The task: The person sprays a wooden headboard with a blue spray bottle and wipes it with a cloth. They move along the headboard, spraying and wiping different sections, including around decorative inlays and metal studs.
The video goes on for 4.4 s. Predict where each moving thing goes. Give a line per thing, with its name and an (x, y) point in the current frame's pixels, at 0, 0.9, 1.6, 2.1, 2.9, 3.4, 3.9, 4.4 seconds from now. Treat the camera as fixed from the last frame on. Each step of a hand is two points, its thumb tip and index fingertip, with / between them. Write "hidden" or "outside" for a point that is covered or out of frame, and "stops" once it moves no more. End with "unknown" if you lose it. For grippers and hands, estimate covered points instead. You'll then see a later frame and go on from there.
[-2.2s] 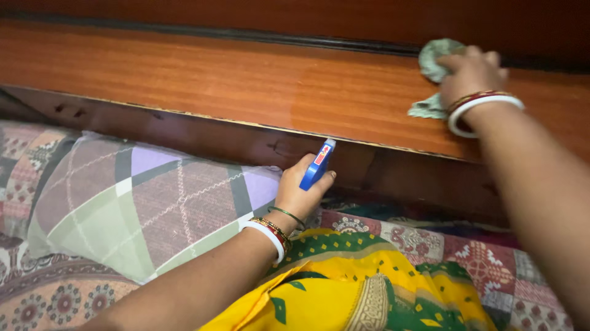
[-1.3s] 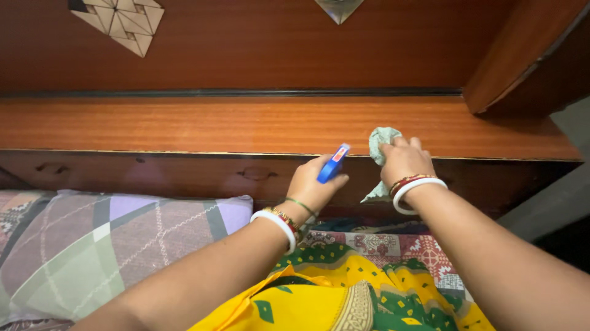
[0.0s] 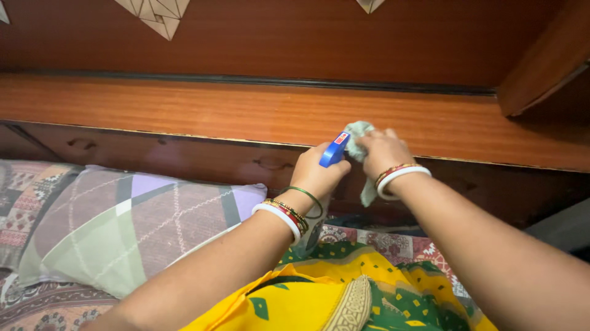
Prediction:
spray bottle with blue trigger head: (333, 152) (313, 151) (336, 178) (352, 198) (357, 200) (319, 190) (306, 192) (298, 193)
pale green cloth: (360, 147) (353, 122) (422, 159) (503, 193) (430, 220) (390, 176) (388, 194) (348, 190)
left hand: (347, 164)/(340, 158) (323, 161)/(320, 161) (347, 191)/(339, 185) (361, 214)/(352, 202) (353, 213)/(348, 205) (337, 201)/(323, 188) (317, 203)/(305, 203) (309, 203)/(299, 203)
right hand: (372, 157)/(359, 141) (356, 138)/(354, 125) (440, 170)/(423, 147) (530, 178)/(540, 163) (442, 229)/(447, 219) (398, 177)/(401, 166) (376, 173)/(386, 163) (356, 179)/(370, 170)

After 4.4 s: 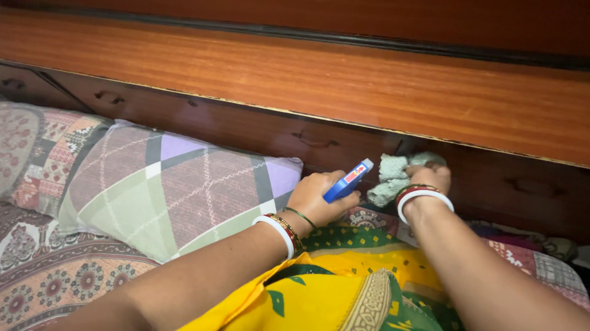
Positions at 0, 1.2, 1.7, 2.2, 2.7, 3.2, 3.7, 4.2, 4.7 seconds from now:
spray bottle with blue trigger head: (347, 182) (358, 183) (360, 184) (356, 187) (345, 182) (339, 179) (339, 178) (335, 182) (334, 176)
pale green cloth: (396, 177) (453, 183) (530, 180) (425, 165) (437, 171) (401, 163) (374, 184) (378, 164) (369, 188)
left hand: (359, 197)/(345, 193) (369, 195)/(354, 194) (374, 199)/(355, 196) (368, 202)/(352, 199) (358, 197)/(344, 195) (352, 191)/(337, 192) (352, 191)/(337, 192) (349, 194)/(339, 190) (347, 187)/(334, 187)
right hand: (409, 166)/(426, 156) (457, 169)/(466, 164) (583, 175)/outside (443, 164)/(456, 160) (458, 169)/(476, 159) (406, 171)/(424, 156) (385, 181)/(389, 173) (389, 163)/(399, 160) (380, 186)/(380, 183)

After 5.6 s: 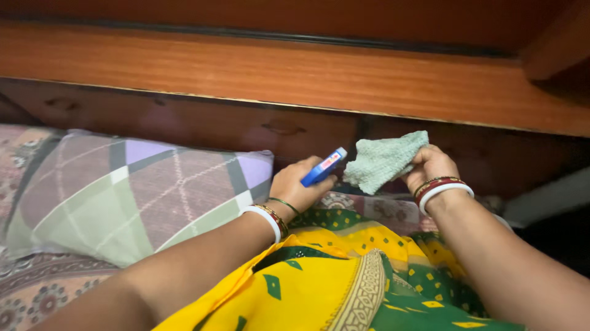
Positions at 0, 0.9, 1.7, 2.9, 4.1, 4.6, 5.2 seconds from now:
spray bottle with blue trigger head: (323, 168) (481, 166) (420, 166) (414, 172) (399, 181) (398, 178) (395, 176)
pale green cloth: (383, 161) (494, 200) (477, 160) (484, 187) (406, 173) (493, 197) (408, 186)
left hand: (333, 181)/(323, 174) (483, 181)/(472, 176) (434, 182)/(420, 177) (423, 185)/(420, 176) (412, 195)/(410, 181) (409, 193)/(408, 181) (406, 190)/(405, 176)
right hand: (414, 158)/(411, 141) (524, 200)/(524, 185) (492, 154)/(510, 146) (546, 161)/(538, 160) (425, 166)/(423, 165) (533, 185)/(530, 183) (459, 166)/(459, 158)

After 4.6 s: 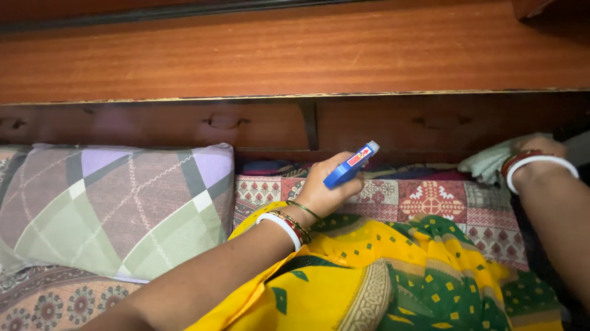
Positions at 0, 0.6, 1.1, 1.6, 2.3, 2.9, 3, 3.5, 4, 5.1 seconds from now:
spray bottle with blue trigger head: (349, 166) (346, 164) (346, 165) (346, 171) (347, 175) (345, 171) (344, 171) (344, 170) (346, 171) (364, 166)
pale green cloth: (490, 161) (386, 160) (472, 117) (482, 115) (470, 119) (428, 156) (403, 158) (409, 152) (415, 153) (528, 122)
left hand: (360, 183)/(361, 168) (357, 181)/(358, 163) (357, 181)/(357, 165) (357, 188)/(357, 175) (357, 191)/(359, 177) (356, 187)/(356, 173) (355, 188)/(357, 173) (356, 186)/(357, 172) (358, 187)/(359, 171) (373, 183)/(374, 166)
right hand: (537, 143)/(536, 140) (443, 132)/(443, 122) (445, 135)/(441, 119) (444, 133)/(444, 122) (433, 137)/(433, 123) (449, 137)/(446, 137) (423, 141)/(421, 140) (427, 136)/(427, 133) (432, 139)/(434, 133) (547, 128)/outside

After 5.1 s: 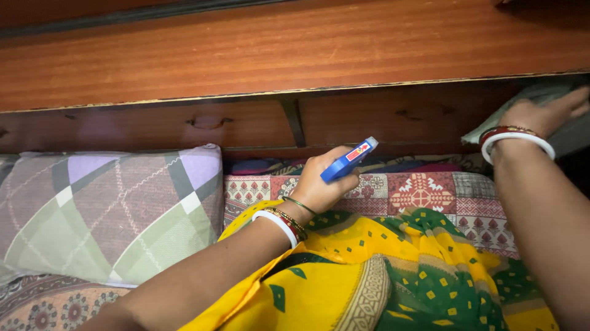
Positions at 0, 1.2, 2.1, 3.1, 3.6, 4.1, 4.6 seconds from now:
spray bottle with blue trigger head: (348, 161) (339, 152) (243, 147) (237, 150) (236, 159) (235, 157) (230, 157)
pale green cloth: (516, 110) (455, 152) (436, 150) (357, 145) (362, 135) (293, 131) (300, 160)
left hand: (357, 178)/(357, 160) (349, 169)/(348, 154) (259, 159)/(259, 141) (246, 163)/(249, 148) (244, 172)/(247, 155) (242, 170)/(245, 153) (240, 171)/(242, 154)
right hand: (535, 116)/outside (482, 151)/(479, 142) (467, 134)/(469, 124) (364, 137)/(371, 128) (374, 122)/(394, 103) (296, 119)/(313, 100) (306, 163)/(310, 139)

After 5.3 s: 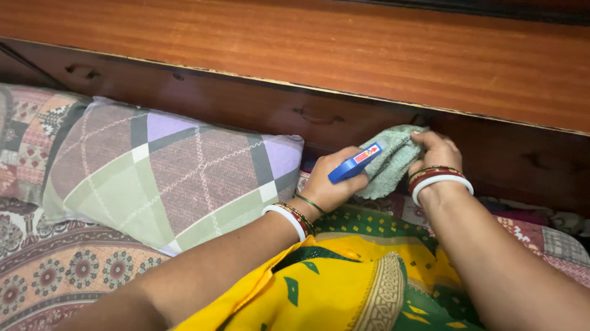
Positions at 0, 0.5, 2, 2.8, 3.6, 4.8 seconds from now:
spray bottle with blue trigger head: (355, 163) (351, 160) (529, 203) (537, 208) (502, 192) (484, 219)
pale green cloth: (390, 161) (381, 180) outside (577, 226) (496, 213) (504, 250)
left hand: (366, 179)/(368, 162) (361, 177)/(362, 164) (544, 230)/(543, 208) (556, 231)/(550, 212) (506, 215)/(513, 189) (483, 231)/(464, 224)
right hand: (418, 134)/(424, 131) (388, 162)/(386, 161) outside outside (515, 199)/(507, 190) (556, 207)/(514, 200)

